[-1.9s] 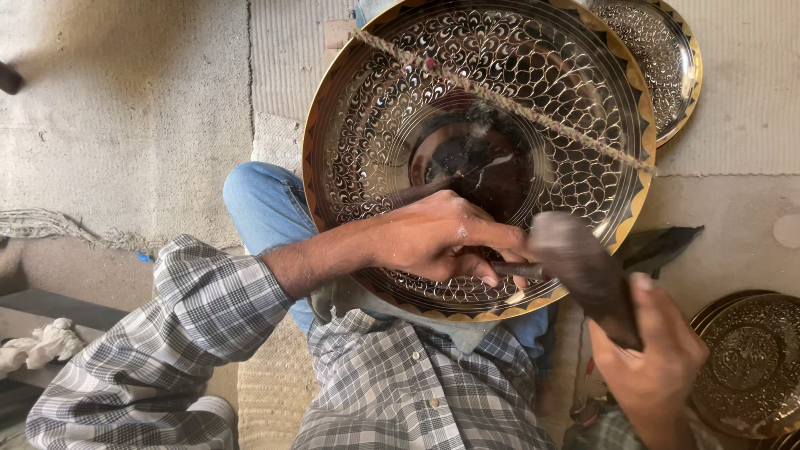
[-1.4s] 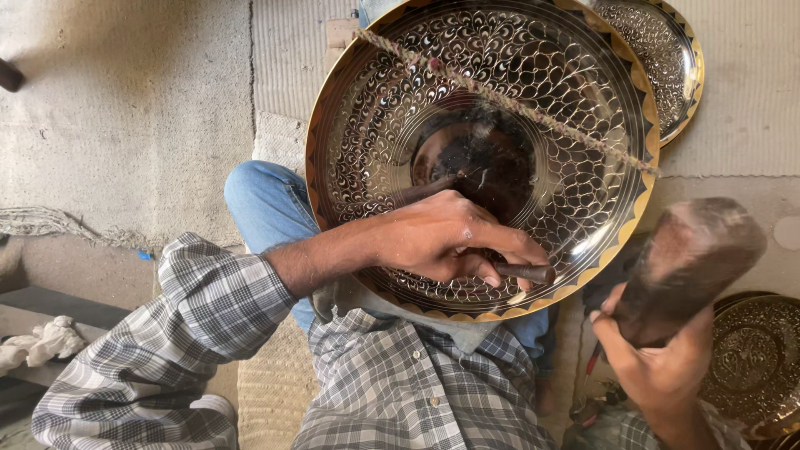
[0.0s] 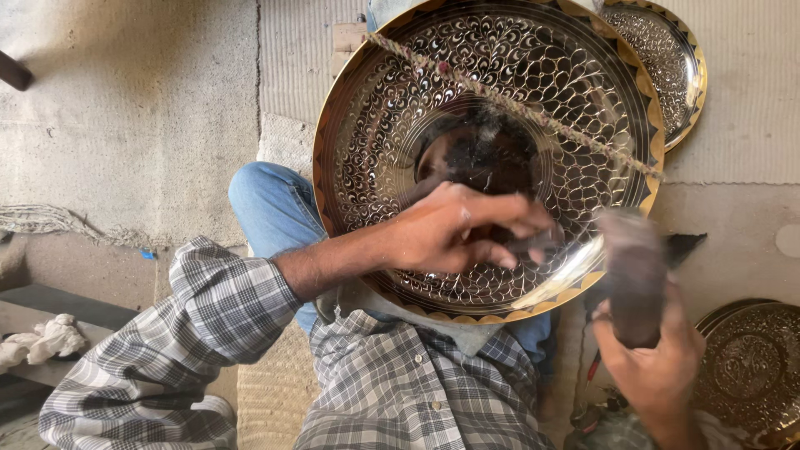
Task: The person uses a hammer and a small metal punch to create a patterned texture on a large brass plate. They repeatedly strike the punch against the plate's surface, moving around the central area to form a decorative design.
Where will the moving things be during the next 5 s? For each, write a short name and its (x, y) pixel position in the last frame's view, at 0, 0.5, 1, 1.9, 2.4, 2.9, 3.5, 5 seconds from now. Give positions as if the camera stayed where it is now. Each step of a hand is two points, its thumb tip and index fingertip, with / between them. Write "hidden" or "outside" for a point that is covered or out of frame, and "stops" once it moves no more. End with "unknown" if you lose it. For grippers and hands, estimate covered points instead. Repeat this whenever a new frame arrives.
dark wooden mallet: (635, 285) (639, 324) (678, 393) (600, 305) (676, 327) (627, 316) (623, 334) (688, 278)
small metal punch: (531, 244) (530, 272) (528, 286) (527, 287) (530, 288) (536, 280) (538, 253) (535, 268)
left hand: (518, 263)/(549, 232) (507, 285)/(557, 262) (501, 294)/(557, 278) (500, 290)/(548, 284) (495, 279)/(548, 283) (505, 281)/(561, 272) (518, 273)/(558, 241) (510, 278)/(559, 256)
right hand: (601, 314)/(655, 275) (555, 323)/(584, 313) (609, 349)/(634, 348) (606, 325)/(659, 307) (608, 328)/(654, 308) (614, 331)/(659, 313) (540, 314)/(607, 292) (607, 315)/(640, 282)

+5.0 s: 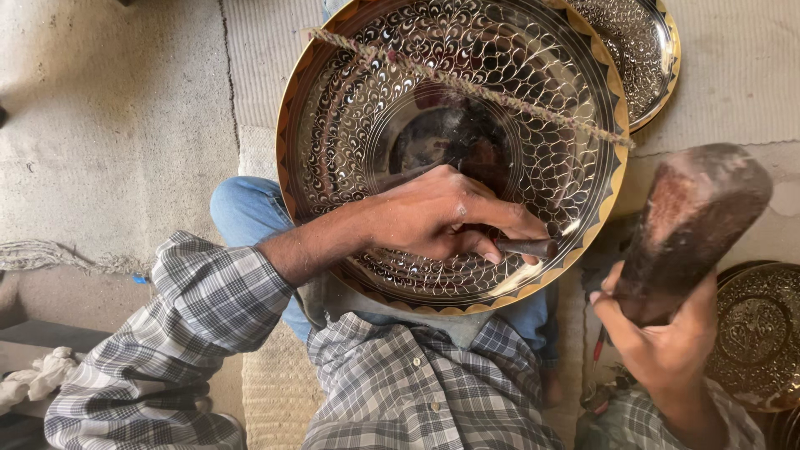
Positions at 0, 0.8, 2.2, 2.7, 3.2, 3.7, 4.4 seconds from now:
dark wooden mallet: (681, 244) (662, 257) (709, 378) (677, 286) (600, 278) (687, 283) (631, 287)
small metal punch: (524, 247) (527, 249) (523, 273) (525, 275) (523, 274) (528, 274) (529, 269)
left hand: (500, 260)/(547, 232) (502, 258)/(546, 233) (501, 285)/(549, 258) (497, 279)/(544, 261) (496, 273)/(546, 260) (503, 279)/(552, 261) (509, 278)/(555, 252)
right hand: (605, 290)/(633, 252) (623, 285)/(652, 246) (637, 331)/(733, 329) (600, 312)/(650, 281) (601, 310)/(652, 271) (616, 312)/(663, 274) (622, 315)/(645, 299)

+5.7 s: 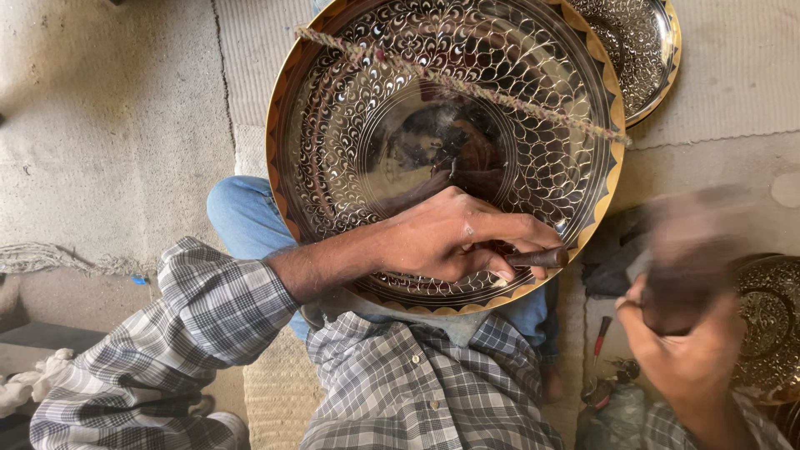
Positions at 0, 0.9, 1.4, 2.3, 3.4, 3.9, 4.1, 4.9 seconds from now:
dark wooden mallet: (690, 269) (626, 266) (712, 261) (701, 391) (606, 302) (709, 327) (709, 329) (641, 270)
small metal punch: (535, 259) (535, 261) (537, 263) (543, 282) (527, 284) (545, 292) (549, 282) (490, 196)
left hand: (511, 276)/(559, 239) (509, 269)/(559, 242) (511, 272)/(553, 249) (512, 295)/(569, 277) (507, 292)/(554, 283) (511, 294)/(566, 280) (515, 291)/(568, 274) (500, 225)/(495, 175)
right hand: (628, 302)/(675, 267) (625, 299)/(678, 257) (619, 295)/(672, 261) (612, 335)/(670, 338) (625, 331)/(660, 311) (631, 332)/(661, 314) (634, 334)/(684, 314) (570, 299)/(597, 283)

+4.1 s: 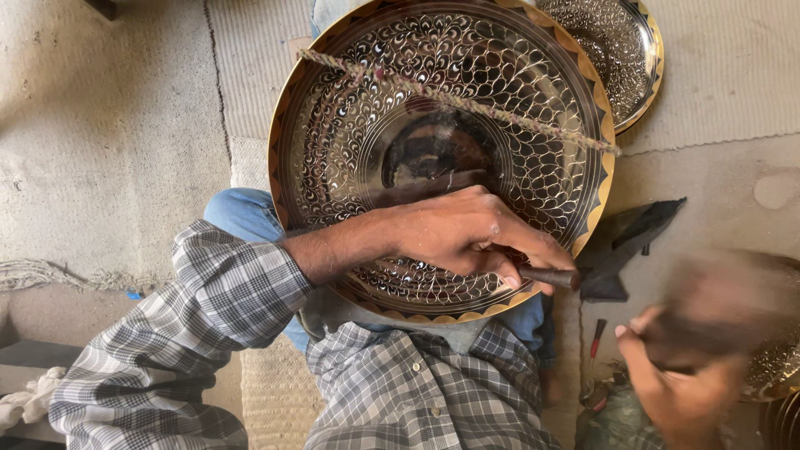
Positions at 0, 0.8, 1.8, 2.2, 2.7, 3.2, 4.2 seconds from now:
dark wooden mallet: (702, 319) (635, 264) (576, 198) (576, 198) (618, 164) (573, 194) (683, 151)
small metal punch: (548, 276) (488, 194) (493, 216) (491, 219) (505, 207) (496, 213) (496, 203)
left hand: (514, 286)/(565, 268) (499, 222)/(493, 174) (499, 231)/(502, 193) (496, 230)/(503, 200) (497, 230)/(504, 196) (498, 223)/(507, 185) (492, 227)/(500, 189)
right hand: (631, 327)/(678, 306) (568, 295)/(593, 278) (665, 246)/(651, 173) (658, 239)/(633, 159) (659, 229)/(648, 143) (658, 230)/(630, 155) (658, 208)/(685, 157)

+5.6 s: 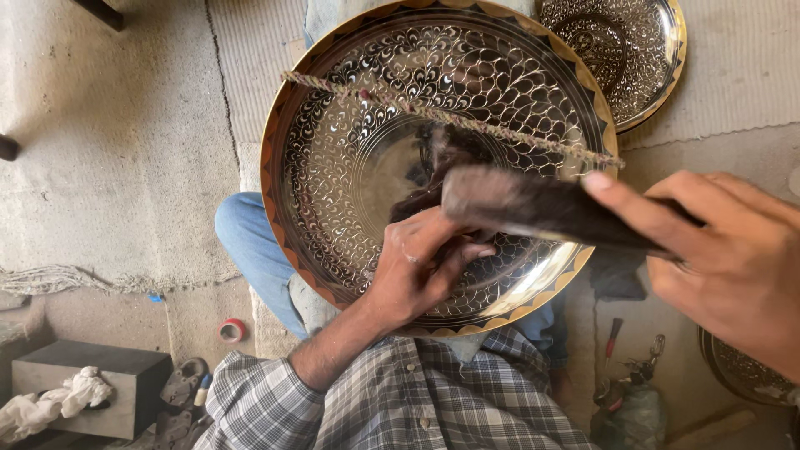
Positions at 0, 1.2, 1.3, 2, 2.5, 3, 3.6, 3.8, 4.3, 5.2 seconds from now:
dark wooden mallet: (562, 210) (561, 211) (618, 184) (594, 190) (554, 218) (608, 190) (616, 183) (560, 213) (680, 230) (589, 229)
small metal punch: hidden (479, 239) (482, 229) (488, 227) (489, 227) (490, 226) (469, 214) (459, 214) (434, 215) (469, 243)
left hand: (486, 247)/(491, 213) (475, 256)/(482, 221) (476, 255)/(482, 218) (481, 252)/(483, 219) (479, 250)/(485, 222) (477, 249)/(483, 220) (470, 239)/(479, 207) (467, 240)/(479, 206) (449, 235)/(439, 197) (472, 259)/(474, 224)
right hand: (652, 253)/(615, 176) (655, 239)/(619, 178) (653, 231)/(640, 163) (621, 249)/(616, 168) (633, 250)/(612, 181) (640, 246)/(634, 170) (637, 239)/(646, 178) (644, 240)/(628, 181) (614, 256)/(679, 211) (619, 275)/(694, 211)

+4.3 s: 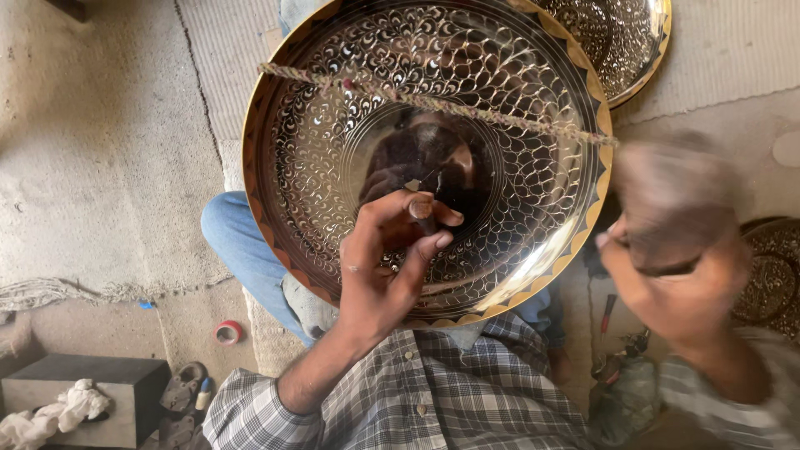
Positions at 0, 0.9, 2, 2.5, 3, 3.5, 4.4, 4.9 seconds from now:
dark wooden mallet: (675, 210) (582, 217) (530, 228) (564, 190) (528, 223) (566, 195) (495, 219) (483, 215)
small metal punch: (422, 215) (462, 240) hidden (466, 236) (462, 236) (459, 237) hidden hidden
left hand: (441, 234)/(426, 197) (466, 256)/(465, 221) (463, 255)/(464, 229) (463, 256)/(466, 231) (455, 254)/(456, 227) (459, 253)/(460, 231) (428, 266)/(391, 237) (418, 272)/(400, 254)
right hand: (609, 240)/(673, 191) (615, 261)/(688, 193) (613, 249)/(576, 197) (608, 252)/(597, 178) (611, 250)/(586, 189) (611, 254)/(603, 185) (610, 215)/(518, 206) (601, 218)/(509, 174)

